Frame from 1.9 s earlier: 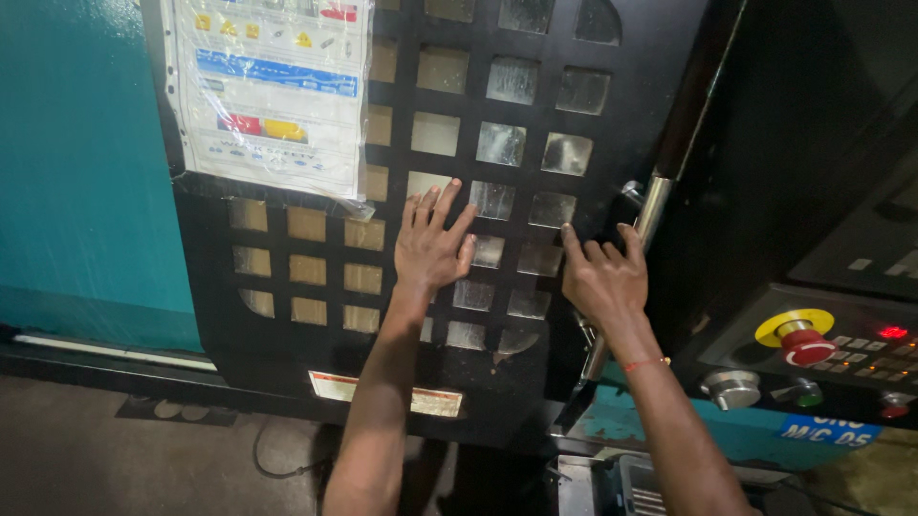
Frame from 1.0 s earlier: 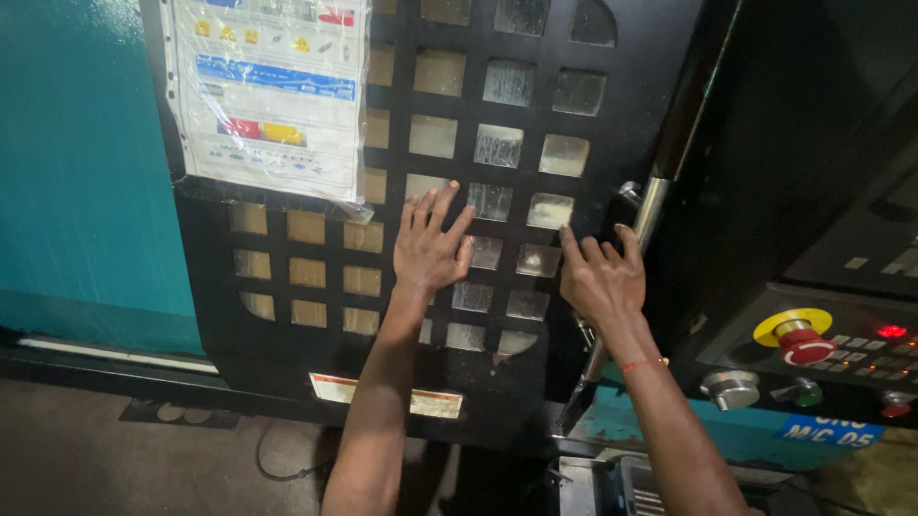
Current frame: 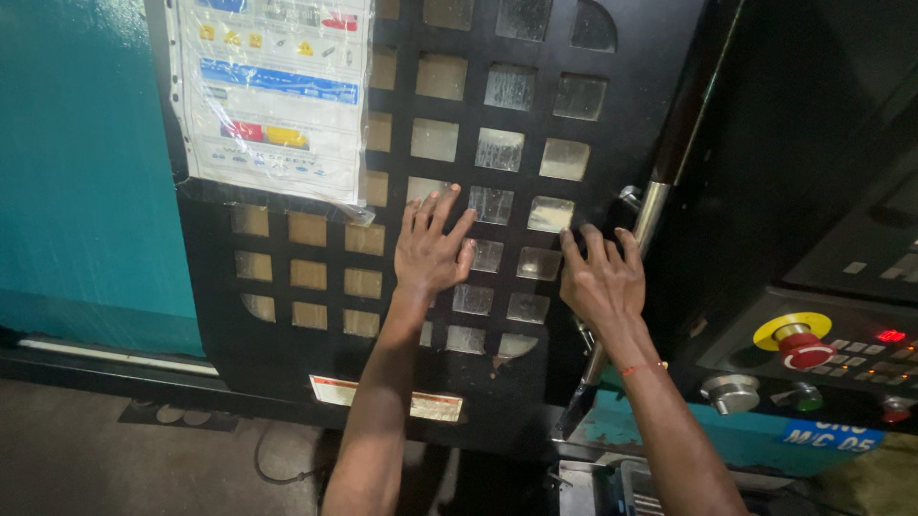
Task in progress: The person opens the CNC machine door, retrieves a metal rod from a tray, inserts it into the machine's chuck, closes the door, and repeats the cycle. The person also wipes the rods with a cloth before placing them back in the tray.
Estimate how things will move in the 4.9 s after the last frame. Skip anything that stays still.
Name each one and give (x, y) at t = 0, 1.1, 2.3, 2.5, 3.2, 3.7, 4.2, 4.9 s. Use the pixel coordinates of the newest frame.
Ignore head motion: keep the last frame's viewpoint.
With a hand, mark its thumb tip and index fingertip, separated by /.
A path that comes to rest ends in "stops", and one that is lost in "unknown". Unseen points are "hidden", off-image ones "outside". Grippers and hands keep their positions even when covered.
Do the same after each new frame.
left hand: (468, 240)/(469, 211) (469, 241)/(470, 210) (472, 242)/(474, 213) (471, 242)/(474, 213) (469, 247)/(472, 220) (479, 283)/(473, 258) outside outside
right hand: (574, 266)/(565, 234) (574, 261)/(564, 230) (576, 265)/(569, 234) (576, 264)/(569, 233) (578, 268)/(568, 240) (562, 325)/(564, 300) outside outside

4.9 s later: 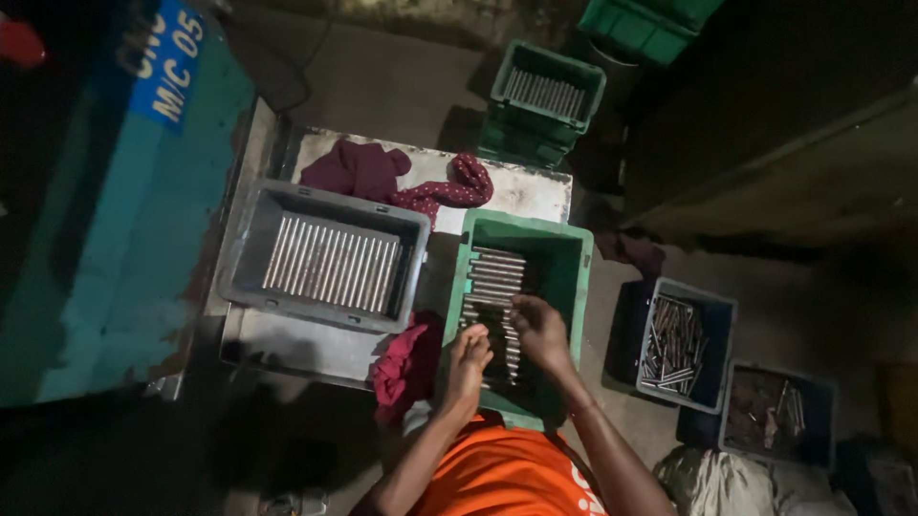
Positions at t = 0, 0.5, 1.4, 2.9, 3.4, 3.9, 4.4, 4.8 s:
metal rod: hidden hidden (484, 324) (533, 308) (499, 313) (361, 341) (127, 458) outside
left hand: (483, 336)/(486, 326) (481, 336)/(471, 327) (479, 329)/(469, 309) (493, 324)/(512, 317) (482, 332)/(484, 312) (349, 375)/(314, 347) (94, 503)/(23, 511) outside
right hand: (515, 317)/(516, 299) (487, 334)/(486, 308) (496, 327)/(494, 321) (570, 302)/(561, 284) (523, 309)/(514, 294) (386, 320)/(370, 304) (164, 424)/(132, 412) outside

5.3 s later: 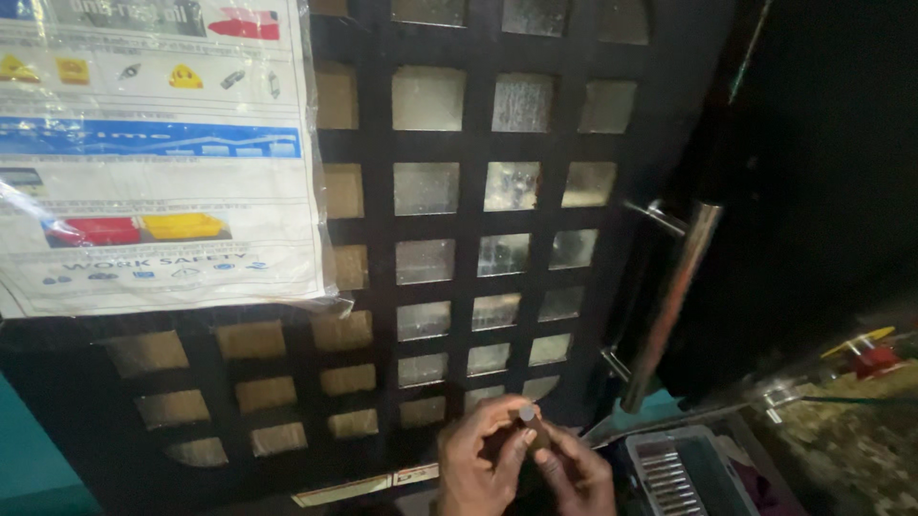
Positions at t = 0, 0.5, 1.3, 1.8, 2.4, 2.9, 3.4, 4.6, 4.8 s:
black sliding machine door with grid window: (380, 265) (380, 265) (380, 265) (380, 265) (380, 265) (380, 265) (372, 270) (51, 357) outside
metal rod: (535, 427) (577, 445) (565, 431) (590, 435) (583, 433) (581, 432) (666, 473) (489, 368) (467, 350)
left hand: (527, 428)/(525, 400) (522, 438)/(524, 410) (497, 449)/(500, 421) (518, 445)/(520, 420) (526, 462)/(523, 437) (536, 460)/(532, 434) (663, 380)/(644, 349) (336, 419)/(292, 412) (363, 424)/(324, 414)
right hand: (539, 447)/(537, 419) (593, 459)/(605, 430) (590, 441)/(608, 407) (608, 444)/(650, 409) (603, 434)/(638, 412) (597, 433)/(628, 413) (687, 477)/(688, 468) (503, 357)/(503, 342) (481, 342)/(478, 330)

